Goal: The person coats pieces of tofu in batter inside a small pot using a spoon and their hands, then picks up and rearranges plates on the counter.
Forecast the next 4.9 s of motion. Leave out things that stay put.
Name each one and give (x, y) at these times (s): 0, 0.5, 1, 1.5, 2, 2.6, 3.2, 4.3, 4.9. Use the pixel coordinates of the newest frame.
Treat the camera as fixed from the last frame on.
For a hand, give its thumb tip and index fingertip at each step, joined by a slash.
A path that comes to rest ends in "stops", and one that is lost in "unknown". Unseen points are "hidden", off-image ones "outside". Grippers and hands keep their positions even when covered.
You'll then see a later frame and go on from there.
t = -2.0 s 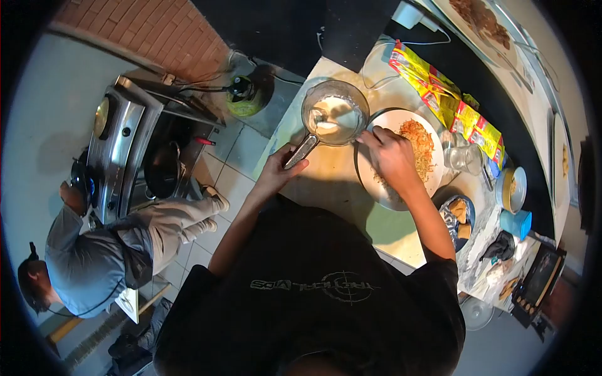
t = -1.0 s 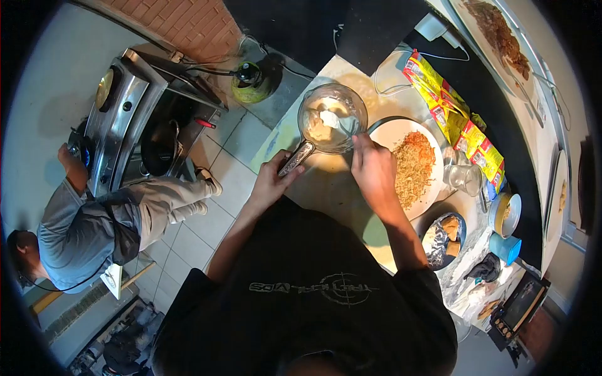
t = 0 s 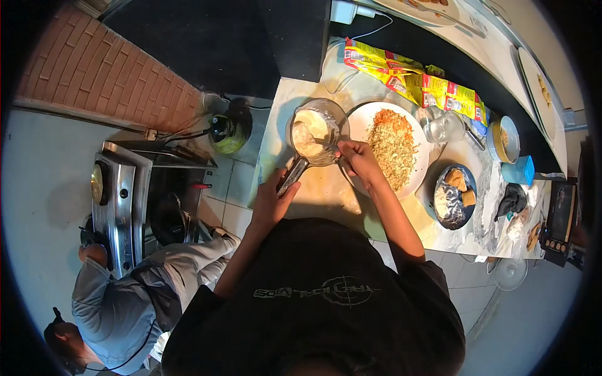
small metal saucepan with batter: (319, 133) (314, 133) (312, 132) (312, 133) (312, 135) (316, 137) (312, 136) (318, 138) (289, 151)
metal batter spoon: (328, 146) (325, 143) (335, 138) (325, 137) (340, 122) (342, 135) (338, 139) (333, 143) (322, 160)
batter-coated tofu piece: (303, 136) (297, 137) (308, 129) (302, 140) (312, 132) (312, 131) (311, 144) (304, 143) (291, 155)
left hand: (296, 182)/(289, 175) (293, 182)/(285, 175) (294, 183)/(286, 177) (294, 183)/(286, 179) (294, 185)/(286, 181) (298, 187)/(291, 180) (293, 187)/(286, 180) (298, 190)/(290, 182) (273, 205)/(269, 201)
right hand: (340, 142)/(335, 152) (338, 140)/(336, 151) (351, 133)/(347, 148) (334, 137)/(335, 135) (356, 135)/(354, 125) (354, 148)/(356, 137) (356, 135)/(358, 140) (348, 137)/(345, 143) (340, 154)/(341, 167)

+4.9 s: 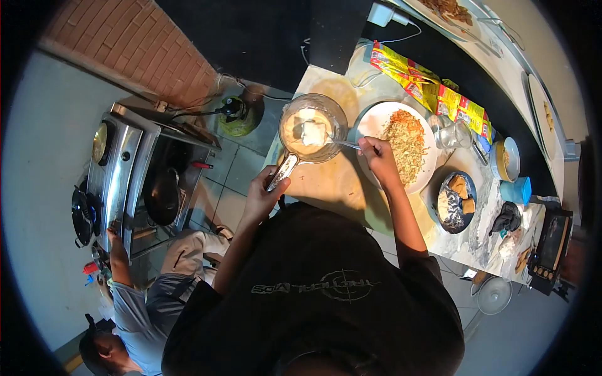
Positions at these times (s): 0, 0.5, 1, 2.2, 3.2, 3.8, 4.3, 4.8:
small metal saucepan with batter: (313, 128) (311, 159) (327, 162) (328, 148) stops
metal batter spoon: (342, 143) (340, 171) (358, 172) (354, 164) (346, 168) (350, 166) (350, 167) (351, 155)
batter-coated tofu piece: (313, 133) (313, 156) (330, 158) (326, 156) (320, 163) (322, 161) (323, 164) (321, 148)
left hand: (289, 178)/(284, 174) (286, 206)/(282, 202) (307, 208)/(301, 205) (279, 196)/(281, 194) (288, 208)/(277, 205) (279, 208)/(263, 205) (307, 205)/(300, 200) (308, 206)/(303, 202)
right hand: (360, 139)/(359, 152) (355, 168)/(351, 181) (373, 167)/(370, 182) (369, 157)/(369, 172) (363, 161)/(362, 175) (366, 160)/(366, 175) (362, 163)/(363, 168) (366, 150)/(365, 164)

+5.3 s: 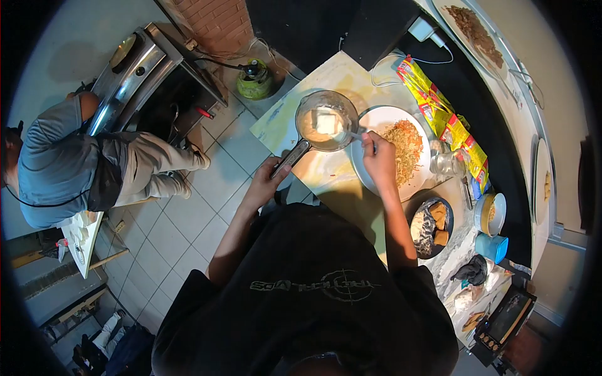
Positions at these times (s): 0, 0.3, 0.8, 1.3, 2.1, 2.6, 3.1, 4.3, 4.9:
metal batter spoon: (352, 133) (336, 137) (334, 137) (336, 134) (363, 132) (361, 142) (344, 139) (399, 189) hidden
batter-coated tofu piece: (326, 123) (318, 130) (316, 130) (316, 129) (333, 114) (337, 121) (329, 120) (345, 128) (345, 128)
left hand: (289, 165)/(286, 162) (288, 165)/(287, 161) (290, 166)/(288, 162) (290, 167)/(288, 163) (291, 164)/(288, 161) (292, 153)/(289, 147) (289, 138)/(289, 121) (420, 241)/(436, 211) (449, 210)/(452, 217)
right hand: (365, 132)/(364, 139) (349, 138)/(350, 139) (341, 141)/(344, 141) (350, 133)/(348, 137) (375, 130)/(370, 142) (372, 146)/(363, 156) (354, 140)/(348, 149) (431, 238)/(433, 216) (426, 243)/(446, 229)

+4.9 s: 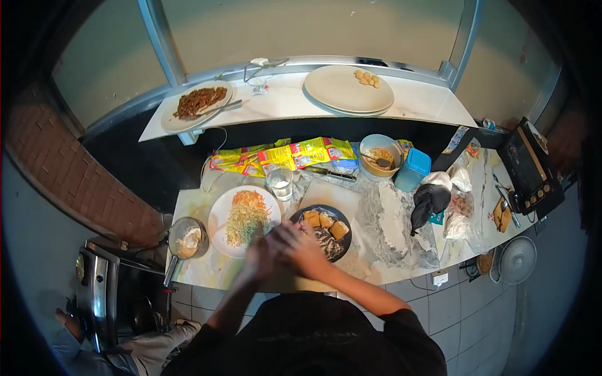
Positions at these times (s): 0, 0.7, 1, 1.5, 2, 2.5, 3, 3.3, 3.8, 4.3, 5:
large cream plate with small dough balls: (349, 88) (349, 90) (349, 91) (348, 91) (348, 92) (345, 88) (369, 63) (407, 73) (446, 91) (441, 100) (432, 102)
left hand: (259, 221)/(282, 218) (304, 78)/(299, 88) (310, 84)/(302, 91) (309, 81)/(301, 89) (304, 63)/(304, 85) (304, 56)/(299, 77) (314, 27)/(316, 60) (333, 32)/(331, 60) (305, 52)/(306, 77) (308, 57)/(305, 82) (348, 170)/(348, 172)
right hand: (285, 255)/(276, 232) (394, 93)/(395, 96) (391, 96)/(396, 105) (386, 93)/(396, 103) (389, 93)/(396, 102) (380, 94)/(390, 103) (415, 66)/(411, 67) (450, 80)/(446, 79) (476, 96)/(473, 95) (469, 104)/(465, 103) (458, 105)/(455, 108)

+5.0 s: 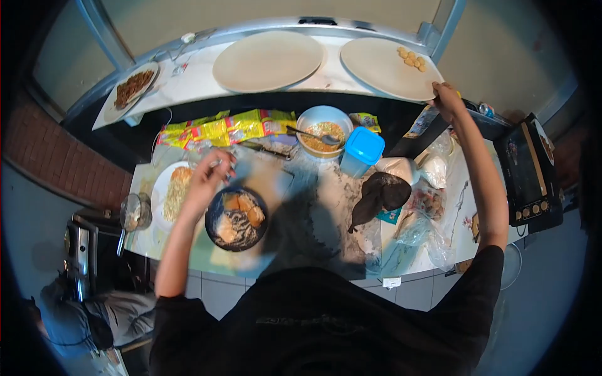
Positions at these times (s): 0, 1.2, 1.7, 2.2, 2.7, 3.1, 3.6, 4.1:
large empty cream plate: (268, 62) (268, 62) (268, 62) (267, 62) (266, 55) (263, 59) (275, 138) (266, 248)
left hand: (228, 161)/(231, 163) (231, 295)/(237, 293) (216, 290)/(225, 290) (212, 282)/(215, 281) (205, 284)/(210, 283) (199, 269)/(205, 261) (212, 248)/(212, 236) (193, 251)/(203, 243)
right hand: (433, 77)/(429, 81) (295, 64)/(287, 82) (287, 76)/(298, 87) (296, 66)/(299, 69) (301, 57)/(295, 54) (298, 56)/(293, 44) (340, 126)/(330, 119) (313, 224)/(310, 216)

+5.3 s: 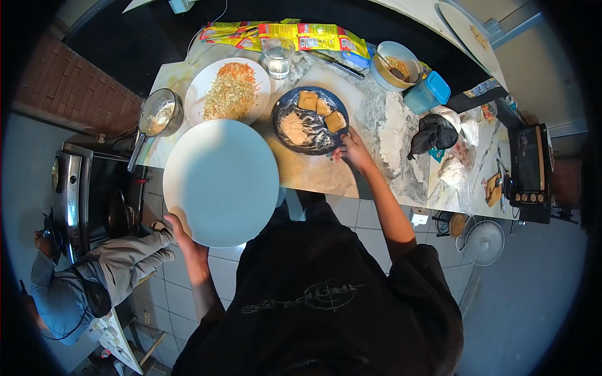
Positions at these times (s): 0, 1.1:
large empty cream plate: (221, 182) (309, 134)
dark blue plate with tofu and flour: (310, 120) (395, 136)
left hand: (165, 213)/(184, 196) (261, 136)/(278, 132)
right hand: (341, 132)/(337, 126) (409, 160)/(407, 154)

